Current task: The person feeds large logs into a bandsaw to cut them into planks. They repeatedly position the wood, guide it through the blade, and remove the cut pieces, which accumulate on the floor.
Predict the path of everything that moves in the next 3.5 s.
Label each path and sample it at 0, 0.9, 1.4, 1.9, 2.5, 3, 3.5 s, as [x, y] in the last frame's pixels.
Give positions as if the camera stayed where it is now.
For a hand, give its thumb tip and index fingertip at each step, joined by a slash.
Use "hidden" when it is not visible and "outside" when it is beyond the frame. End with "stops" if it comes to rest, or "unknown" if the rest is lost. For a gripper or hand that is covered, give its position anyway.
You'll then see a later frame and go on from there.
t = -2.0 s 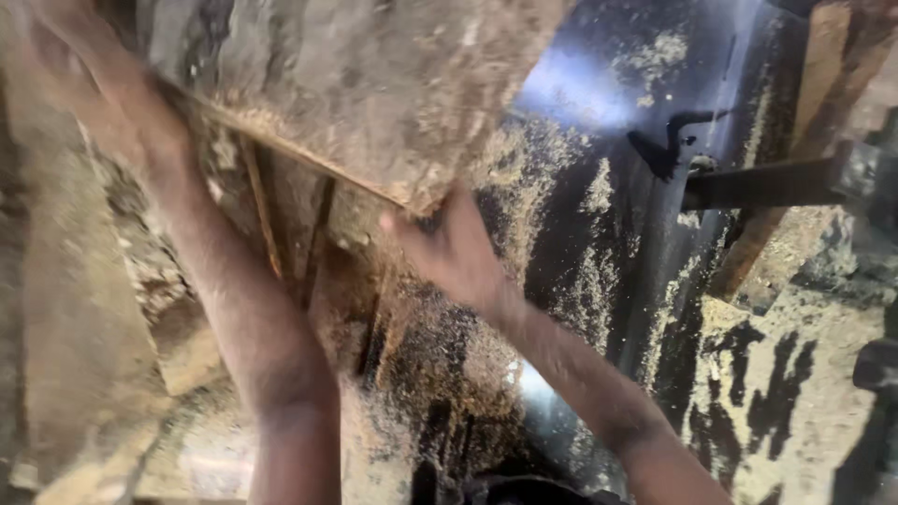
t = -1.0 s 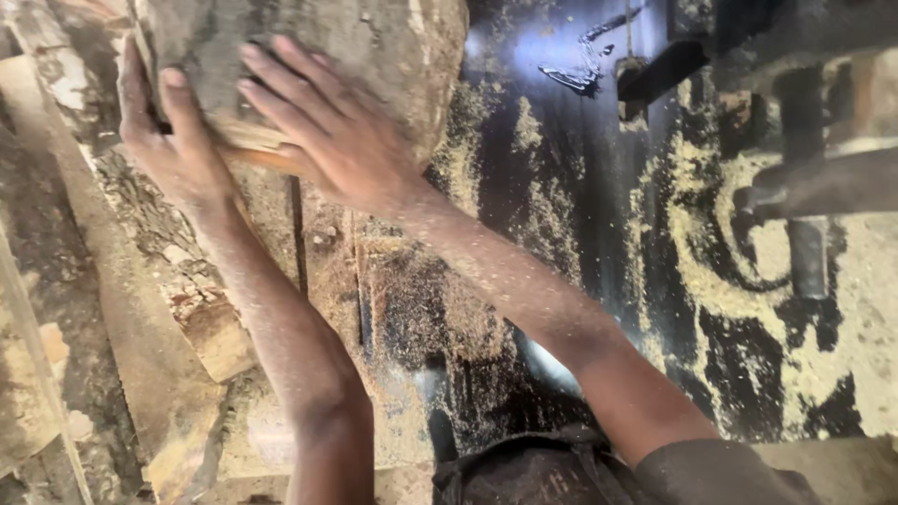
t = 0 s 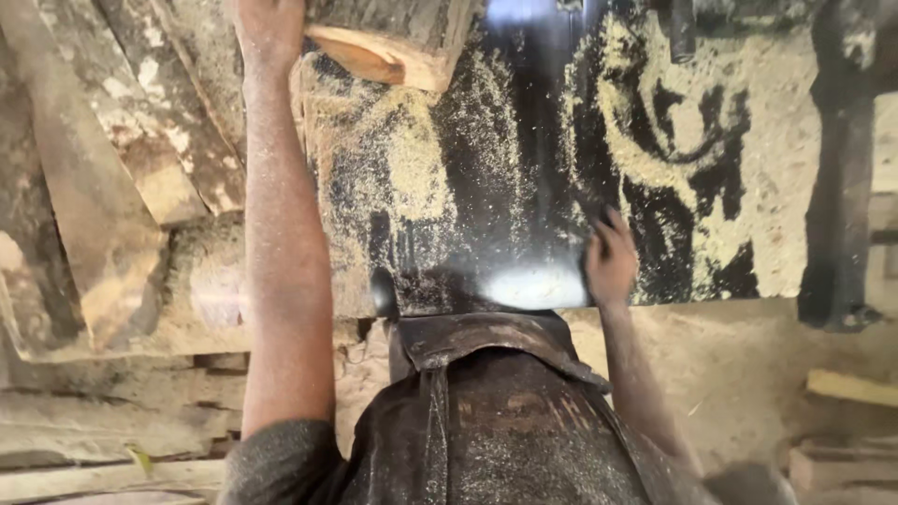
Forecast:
large bark-covered log: [386, 31] [424, 94] stops
left hand: outside [426, 249]/[406, 230] [434, 263]/[416, 241] [414, 191]/[404, 167] unknown
right hand: [591, 234]/[594, 220] [622, 280]/[627, 267] [620, 256]/[629, 239] [629, 82]/[598, 87] [571, 22]/[571, 42] [576, 2]/[579, 32] [654, 89]/[597, 125]

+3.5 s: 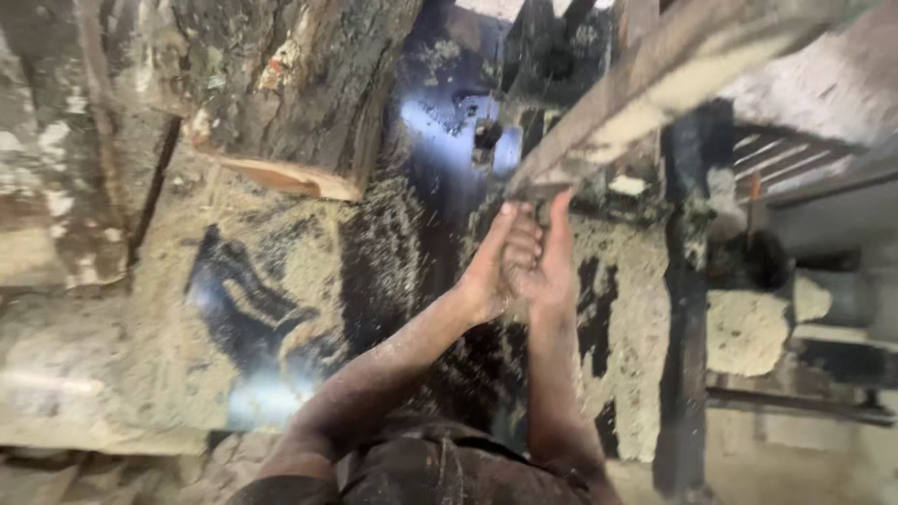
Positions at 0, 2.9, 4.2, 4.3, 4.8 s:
left hand: [515, 217]/[535, 231] [339, 181]/[318, 139] [349, 291]/[329, 262] [348, 289]/[331, 261] [365, 259]/[361, 244]
right hand: [568, 192]/[520, 211] [524, 326]/[528, 316] [372, 347]/[376, 303] [376, 357]/[375, 315] [552, 323]/[562, 313]

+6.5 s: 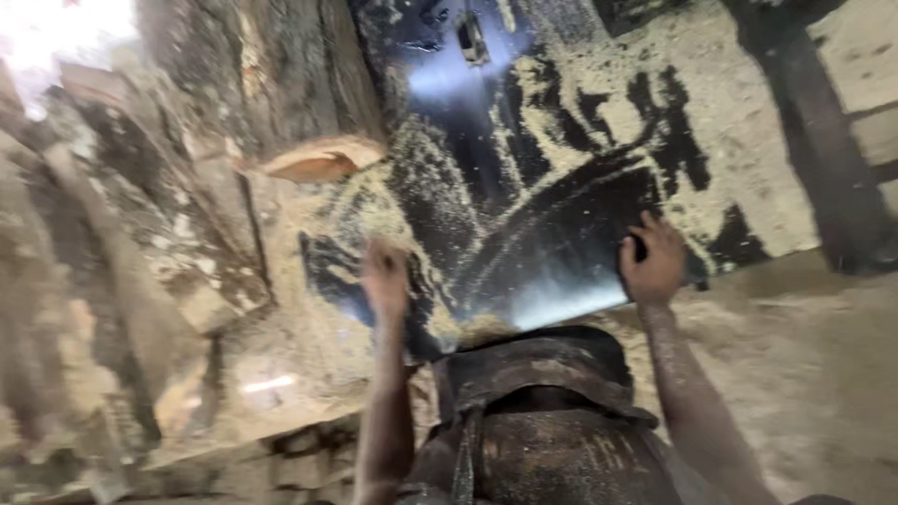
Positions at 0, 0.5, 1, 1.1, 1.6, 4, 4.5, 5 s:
large bark-covered log: [274, 81] [270, 37] [308, 41] [308, 52] [343, 43] stops
left hand: [399, 246]/[371, 235] [351, 89]/[252, 105] [338, 82]/[246, 75] [339, 79]/[249, 74] [392, 181]/[359, 166] unknown
right hand: [630, 238]/[636, 228] [629, 206]/[635, 196] [645, 212]/[649, 202] [643, 214]/[648, 204] [645, 206]/[651, 194] [548, 270]/[542, 258] [546, 257]/[542, 245] [581, 260]/[574, 249]

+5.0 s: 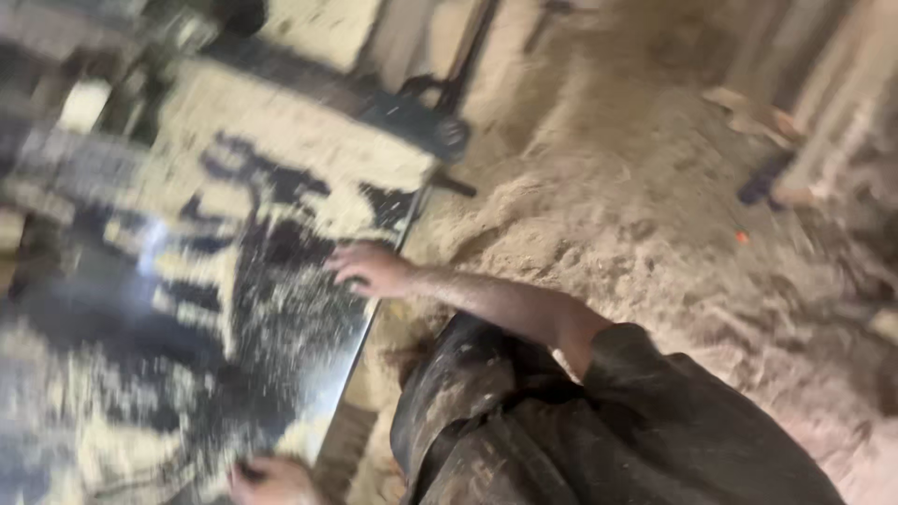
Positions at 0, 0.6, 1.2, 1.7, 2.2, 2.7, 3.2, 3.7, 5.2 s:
left hand: [242, 459]/[233, 466] [312, 369]/[289, 376] [300, 383]/[278, 387] [292, 386]/[268, 393] [294, 384]/[270, 389] [302, 371]/[277, 377] [300, 367]/[276, 374] [273, 368]/[251, 375] outside/[5, 341]
right hand: [355, 291]/[341, 287] [394, 249]/[384, 234] [384, 246]/[377, 231] [377, 246]/[369, 231] [385, 248]/[375, 233] [393, 244]/[385, 224] [389, 247]/[381, 220] [340, 236]/[340, 207] [160, 217]/[196, 176]

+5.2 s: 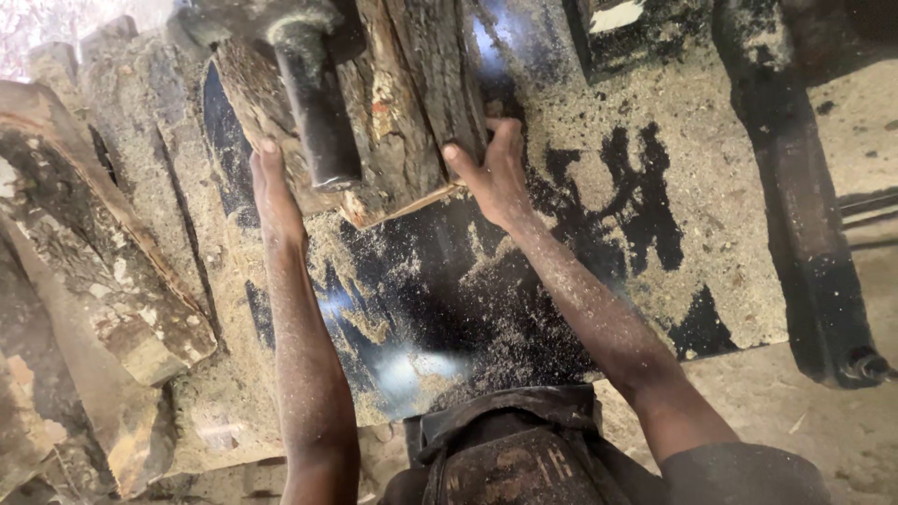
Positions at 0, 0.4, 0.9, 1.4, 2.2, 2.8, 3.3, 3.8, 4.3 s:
large bark-covered log: [379, 98] [349, 99] [399, 122] [353, 117] [380, 101] [379, 115] [361, 114] [347, 157] [342, 166]
left hand: [263, 143]/[247, 151] [230, 122]/[247, 129] unknown
right hand: [453, 154]/[485, 133] [512, 116]/[536, 108] [496, 84]/[497, 87] [499, 82]/[489, 85] [492, 107]/[488, 102] [497, 133]/[496, 119] [505, 140]/[520, 121] [516, 164]/[495, 145] [524, 184]/[503, 165]

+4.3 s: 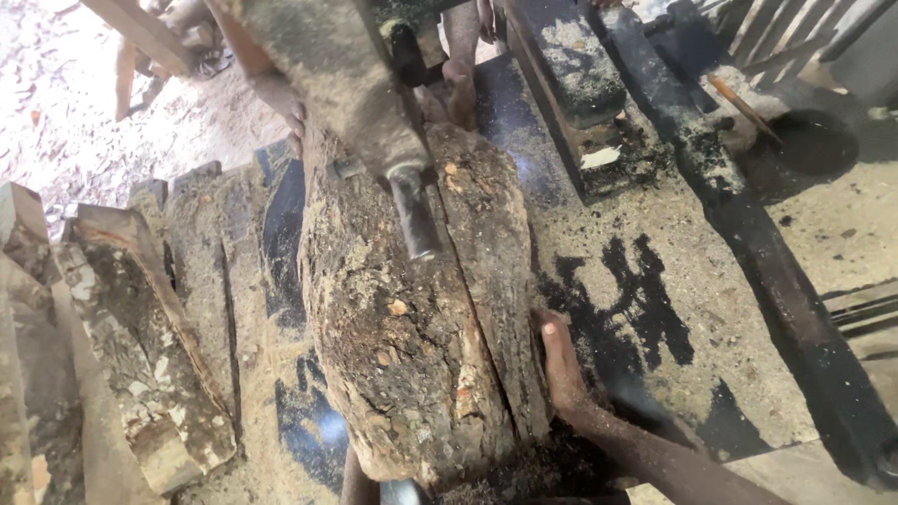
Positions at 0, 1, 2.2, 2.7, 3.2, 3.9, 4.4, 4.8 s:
large bark-covered log: [407, 302] [414, 302] [406, 391] [406, 420] [460, 396] [465, 365] [407, 406] [399, 428]
sawn wood slab with dark heartwood: hidden [507, 288] [546, 323] [532, 324] stops
right hand: [549, 326]/[533, 311] [563, 349]/[545, 335] [612, 380]/[617, 332] outside/[529, 418] [554, 494]/[565, 414] [501, 419]/[540, 340] outside/[494, 433] outside

